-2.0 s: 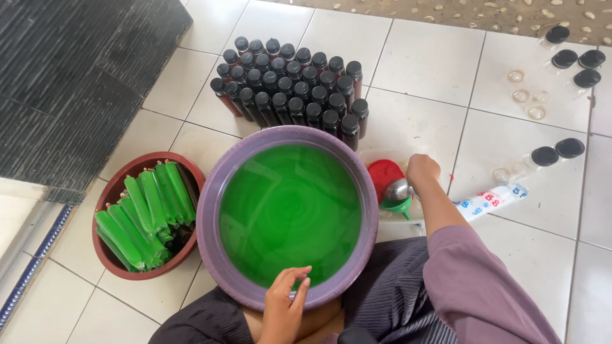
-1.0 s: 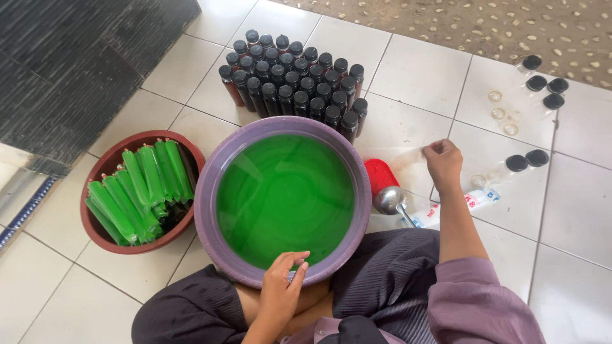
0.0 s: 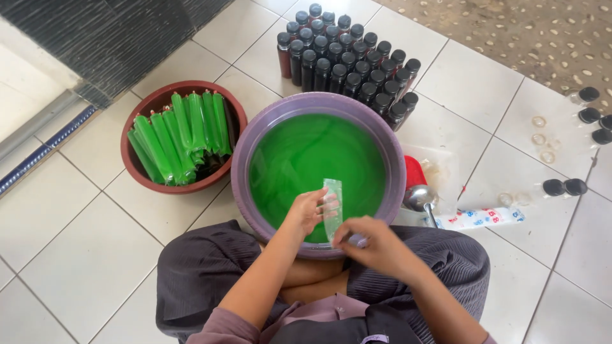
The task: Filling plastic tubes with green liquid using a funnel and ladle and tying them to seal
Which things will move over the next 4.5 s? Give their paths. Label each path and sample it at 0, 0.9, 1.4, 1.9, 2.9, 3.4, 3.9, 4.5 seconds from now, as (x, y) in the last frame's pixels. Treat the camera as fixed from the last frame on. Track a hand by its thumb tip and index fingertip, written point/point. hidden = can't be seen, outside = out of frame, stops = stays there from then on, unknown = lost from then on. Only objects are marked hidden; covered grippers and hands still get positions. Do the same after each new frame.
clear plastic tube bag: (333, 208) (329, 221) (314, 189) (347, 200) (322, 199) (317, 198) stops
steel ladle with brown handle: (427, 207) (427, 207) (427, 207) (427, 207) (427, 207) (429, 199) (426, 174) (434, 176)
left hand: (330, 187)/(328, 192) (331, 192)/(329, 189) (275, 186)/(274, 182) (344, 206)/(347, 198) (308, 186)/(308, 189) (298, 190)/(301, 193) (299, 195)/(303, 198) (300, 195)/(304, 194)
right hand: (337, 248)/(334, 242) (330, 209)/(335, 191) (358, 200)/(356, 193) (348, 201)/(355, 207) (446, 192)/(441, 198) (429, 192)/(438, 180) (426, 178)/(431, 170) (429, 201)/(417, 199)

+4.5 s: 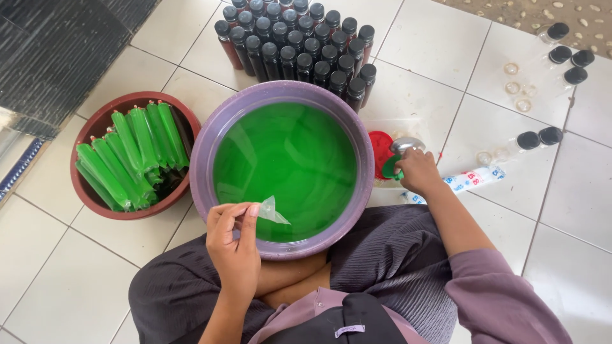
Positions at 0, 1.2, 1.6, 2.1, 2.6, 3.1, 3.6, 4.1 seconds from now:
clear plastic tube bag: (271, 211) (267, 214) (254, 217) (248, 219) (246, 226) (249, 215) (251, 219) (277, 218)
green plastic funnel: (392, 168) (347, 129) (280, 172) (274, 179) (270, 183) (279, 182) (271, 191) (275, 184)
steel ladle with brown handle: (408, 149) hidden (314, 217) stops
left hand: (253, 209)/(258, 207) (253, 208)/(256, 205) (248, 205)/(247, 205) (245, 209)/(242, 212) (246, 209)/(242, 212) (259, 209)/(250, 209) (260, 206)/(254, 206) (284, 208)/(280, 200)
right hand: (407, 176)/(396, 176) (371, 151)/(379, 139) (307, 207)/(311, 192) (301, 217)/(299, 202) (294, 221)/(293, 210) (304, 219)/(303, 206) (294, 229)/(290, 215) (279, 224)/(271, 215)

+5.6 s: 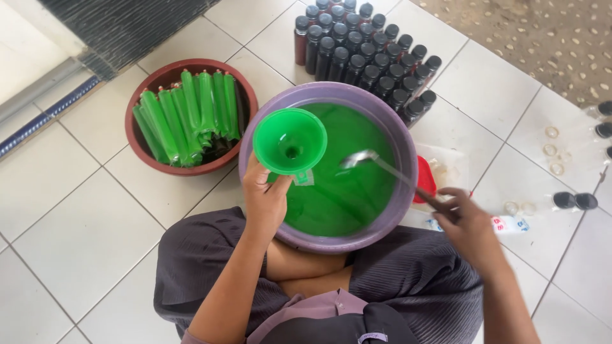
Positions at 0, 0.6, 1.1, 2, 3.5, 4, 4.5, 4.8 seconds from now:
clear plastic tube bag: (303, 178) (289, 181) (267, 190) (287, 190) (287, 196) (308, 188) (307, 177) (306, 170)
green plastic funnel: (290, 141) (276, 145) (251, 155) (265, 158) (275, 154) (312, 155) (323, 138) (318, 126)
steel ladle with brown handle: (402, 179) (332, 173) (307, 150) (340, 212) (414, 196) (453, 132) (435, 132) (429, 139)
left hand: (295, 165)/(294, 156) (283, 166)/(281, 160) (259, 176)/(259, 169) (272, 183)/(272, 176) (283, 179)/(280, 167) (311, 178)/(309, 174) (321, 156)/(319, 152) (315, 147)/(313, 144)
right hand: (434, 218)/(437, 193) (355, 189)/(347, 182) (320, 160)/(316, 149) (352, 251)/(353, 233) (467, 188)/(461, 197) (594, 119)/(543, 124) (585, 146)/(533, 135) (548, 209)/(530, 173)

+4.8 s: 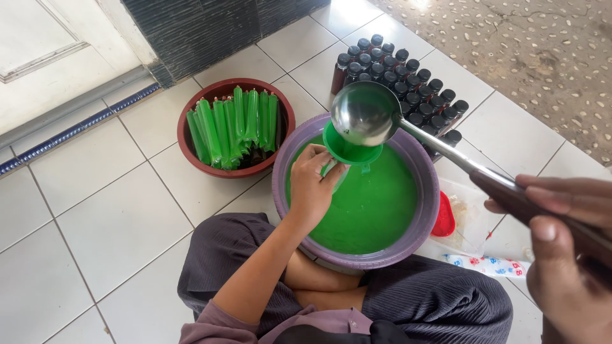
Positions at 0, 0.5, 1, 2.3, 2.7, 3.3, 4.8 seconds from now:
clear plastic tube bag: (337, 182) (333, 174) (325, 177) hidden hidden (338, 171) (330, 172)
green plastic funnel: (352, 144) (345, 131) (336, 134) (350, 141) (362, 138) (357, 125) (343, 126)
steel ladle with brown handle: (454, 157) (424, 189) (407, 204) (511, 145) (490, 126) (481, 112) (403, 197)
left hand: (347, 162)/(345, 160) (342, 153)/(342, 148) (332, 158)/(333, 152) (344, 162)/(341, 158) (355, 158)/(354, 156) (351, 148)/(353, 143) (336, 151)/(338, 145)
right hand: (551, 222)/(538, 195) (446, 285)/(451, 268) (410, 233)/(411, 225) outside outside outside/(597, 118) (411, 213)/(411, 210)

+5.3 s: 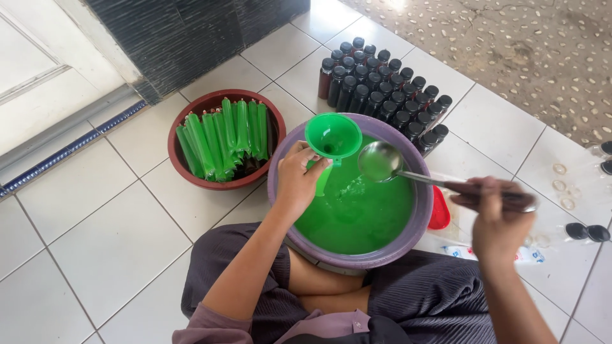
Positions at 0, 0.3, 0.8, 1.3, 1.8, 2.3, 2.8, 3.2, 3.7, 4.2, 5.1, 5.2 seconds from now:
clear plastic tube bag: (322, 182) (326, 183) (336, 177) (328, 186) (325, 188) (331, 187) (338, 196) (349, 199) (349, 182) (358, 190) (335, 191) (335, 193)
green plastic funnel: (333, 136) (338, 137) (349, 130) (336, 141) (309, 155) (308, 158) (322, 165) (355, 158) (458, 140) (448, 219) stops
steel ladle with brown handle: (435, 182) (472, 141) (468, 113) (472, 145) (408, 194) (499, 229) (459, 240) (470, 243) stops
left hand: (330, 158)/(330, 156) (335, 160)/(334, 158) (345, 153)/(346, 153) (333, 164)/(334, 159) (312, 177)/(313, 166) (310, 178)/(314, 180) (316, 188)/(321, 192) (350, 178)/(355, 172) (349, 168)/(350, 169) (359, 174)/(360, 173) (348, 189)/(348, 173) (353, 189)/(351, 177)
right hand: (489, 180)/(476, 186) (596, 133)/(552, 142) outside/(558, 108) (565, 136)/(532, 145) (421, 227)/(420, 216) (546, 246)/(537, 244) (511, 235)/(545, 243) (371, 188)/(375, 157) (451, 162)/(461, 158) (422, 200)/(425, 193) (346, 186)/(351, 181) (345, 185)/(350, 180)

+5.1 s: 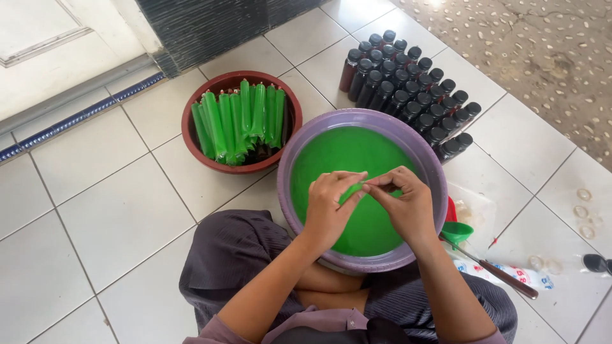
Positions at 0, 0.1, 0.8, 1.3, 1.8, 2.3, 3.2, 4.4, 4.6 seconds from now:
clear plastic tube bag: (350, 192) (350, 194) (357, 218) (352, 220) (364, 206) (369, 197) (366, 208) (420, 203) (495, 232)
small rubber band: hidden hidden hidden hidden hidden hidden hidden (422, 196) (397, 201)
left hand: (364, 192)/(367, 176) (369, 193)/(369, 180) (360, 160)/(366, 171) (341, 162)/(346, 170) (345, 156)/(352, 163) (373, 160)/(377, 164) (375, 185)/(379, 185) (438, 181)/(440, 187) (427, 190)/(424, 202)
right hand: (362, 188)/(368, 184) (361, 187)/(367, 183) (360, 229)/(348, 228) (358, 229)/(353, 226) (364, 236)/(379, 222) (472, 206)/(466, 208) (438, 189)/(436, 186) (417, 212)/(415, 228) (407, 195)/(409, 207)

